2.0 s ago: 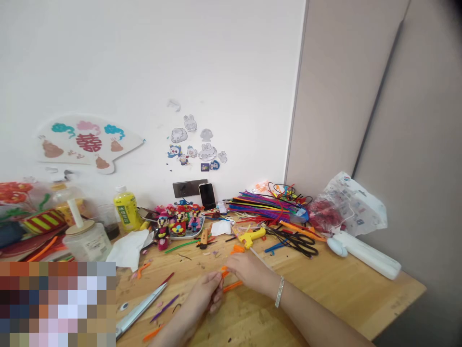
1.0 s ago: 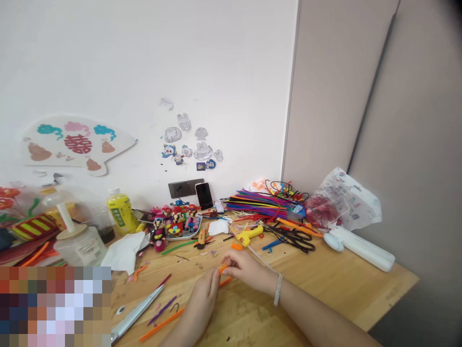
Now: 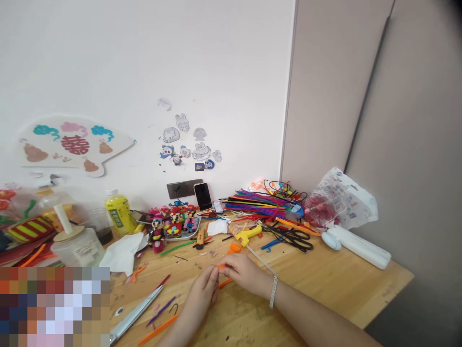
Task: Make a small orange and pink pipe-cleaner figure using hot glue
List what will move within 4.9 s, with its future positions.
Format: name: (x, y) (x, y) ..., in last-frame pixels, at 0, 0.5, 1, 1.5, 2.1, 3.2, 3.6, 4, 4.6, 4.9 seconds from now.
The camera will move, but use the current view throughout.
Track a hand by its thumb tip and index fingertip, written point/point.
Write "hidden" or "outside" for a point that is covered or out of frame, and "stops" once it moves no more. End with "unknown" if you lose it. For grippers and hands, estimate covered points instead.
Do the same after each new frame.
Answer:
folded orange pipe-cleaner piece: (222, 267) (220, 268) (220, 269) (218, 270) (211, 269) (216, 270) (213, 269) (215, 268) (211, 265) (210, 264)
folded orange pipe-cleaner piece: (235, 249) (235, 249) (235, 249) (235, 249) (231, 250) (220, 266) (218, 267) (222, 272) (226, 265) (226, 265)
left hand: (220, 267)/(219, 282) (221, 269)/(221, 283) (221, 271)/(221, 285) (216, 264)/(213, 284) (212, 267)/(211, 277) (220, 275)/(215, 261) (216, 272)/(214, 270) (218, 268)/(220, 266) (216, 277)/(223, 272) (210, 267)/(212, 265)
right hand: (220, 270)/(217, 273) (220, 264)/(225, 277) (225, 264)/(228, 274) (220, 272)/(224, 278) (230, 257)/(231, 249) (221, 277)/(215, 265) (224, 270)/(215, 265) (222, 261)/(220, 263) (236, 249)/(234, 257) (248, 241)/(239, 230)

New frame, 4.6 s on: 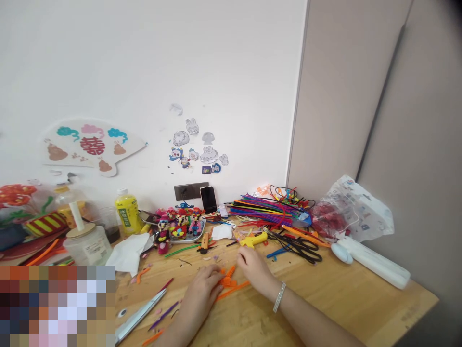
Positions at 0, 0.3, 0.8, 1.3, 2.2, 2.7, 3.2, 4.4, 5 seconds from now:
yellow hot glue gun: (250, 240) (245, 243) (247, 242) (264, 224) (248, 236) (247, 234) (257, 225) (237, 252) (235, 256)
folded orange pipe-cleaner piece: (215, 271) (214, 269) (212, 265) (211, 266) (231, 250) hidden hidden (207, 279) (207, 273)
left hand: (220, 284)/(228, 279) (214, 273)/(216, 271) (213, 271)/(215, 267) (215, 269)/(214, 268) (239, 249)/(238, 249) (243, 242)/(240, 248) (230, 236)/(228, 242) (205, 272)/(203, 278) (204, 273)/(201, 274)
right hand: (241, 255)/(239, 264) (254, 247)/(244, 236) (257, 245)/(250, 237) (260, 225)/(260, 231) (245, 248)/(243, 238) (244, 246)/(242, 236) (253, 234)/(253, 230) (239, 251)/(238, 259) (236, 254)/(238, 271)

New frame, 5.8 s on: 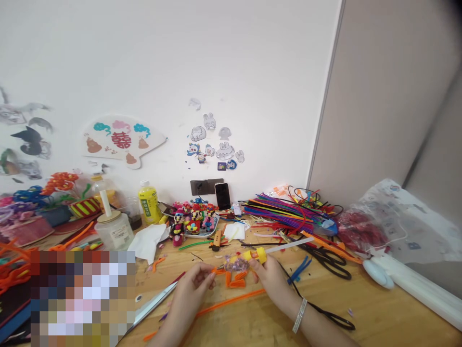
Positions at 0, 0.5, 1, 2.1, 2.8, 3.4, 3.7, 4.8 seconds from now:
yellow hot glue gun: (248, 258) (250, 256) (248, 255) (252, 263) (260, 264) stops
folded orange pipe-cleaner piece: (217, 272) (216, 268) (214, 266) (211, 262) (216, 267) (224, 276) (226, 277) (229, 278)
folded orange pipe-cleaner piece: (240, 276) (240, 276) (240, 276) (240, 276) (239, 277) (228, 276) (228, 278) (231, 280)
left hand: (214, 273)/(213, 274) (213, 270)/(211, 272) (211, 268)/(209, 269) (208, 265)/(205, 264) (213, 269)/(211, 274) (222, 281)/(222, 284) (223, 282)/(222, 286) (219, 290)/(224, 297)
right hand: (249, 257)/(255, 274) (252, 256)/(257, 270) (253, 255)/(254, 262) (260, 263)/(252, 259) (244, 276)/(241, 283) (234, 276)/(232, 279) (234, 276)/(233, 281) (242, 284)/(233, 283)

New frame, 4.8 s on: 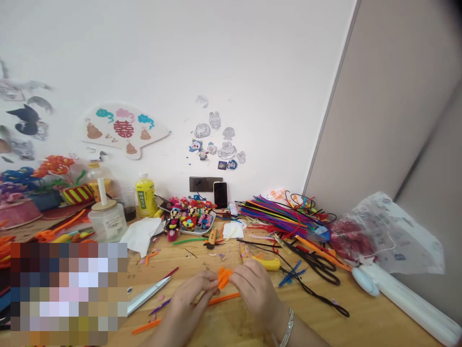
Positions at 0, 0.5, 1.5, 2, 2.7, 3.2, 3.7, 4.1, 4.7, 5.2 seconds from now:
left hand: (213, 287)/(218, 294) (216, 282)/(218, 274) (219, 280)/(220, 291) (219, 281)/(220, 292) (219, 280)/(219, 291) (218, 280)/(219, 292) (216, 279)/(217, 291) (214, 282)/(217, 295) stops
right hand: (237, 282)/(228, 281) (233, 271)/(232, 279) (227, 277)/(226, 282) stops

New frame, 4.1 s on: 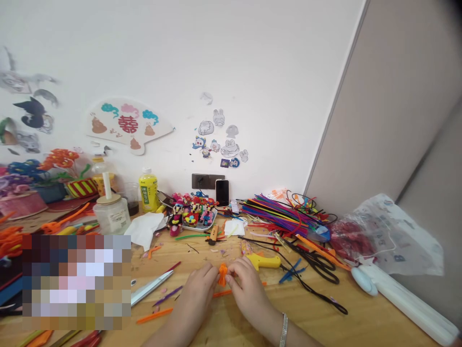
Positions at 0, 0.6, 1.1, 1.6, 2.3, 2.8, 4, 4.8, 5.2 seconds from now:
yellow hot glue gun: (258, 260) (258, 260) (258, 260) (258, 260) (258, 260) (258, 260) (259, 243) (250, 253) (246, 260)
folded orange pipe-cleaner piece: (223, 272) (223, 272) (223, 273) (222, 274) (222, 275) (221, 274) hidden (212, 258) (208, 254)
folded orange pipe-cleaner piece: (224, 272) (225, 272) (225, 273) (223, 274) (224, 275) (222, 274) hidden (213, 258) (210, 254)
left hand: (216, 277)/(219, 289) (216, 280)/(220, 292) (218, 279)/(221, 291) (218, 273)/(220, 283) (217, 276)/(217, 291) (216, 273)/(217, 287) (217, 273)/(221, 276) (214, 261)/(210, 264) (211, 259)/(205, 261)
right hand: (229, 276)/(228, 283) (230, 276)/(228, 284) (229, 275)/(227, 283) (228, 279)/(226, 285) (229, 281)/(228, 286) (228, 276)/(227, 282) (260, 253)/(253, 235) (242, 255)/(238, 254) (240, 264)/(238, 257)

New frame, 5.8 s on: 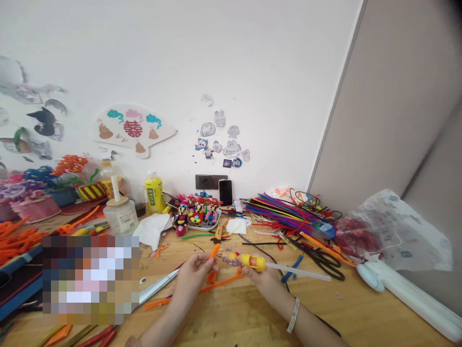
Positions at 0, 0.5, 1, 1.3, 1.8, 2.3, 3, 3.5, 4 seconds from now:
yellow hot glue gun: (246, 260) (247, 259) (247, 258) (247, 258) (249, 257) (248, 258) (250, 256) (251, 254) (253, 249)
right hand: (242, 266)/(243, 260) (241, 262)/(242, 260) (242, 260)/(241, 259) (242, 262)/(242, 258) (245, 260)/(243, 258) (244, 261)/(246, 255) (245, 258)/(247, 254) (247, 256)/(246, 254) (250, 250)/(253, 254)

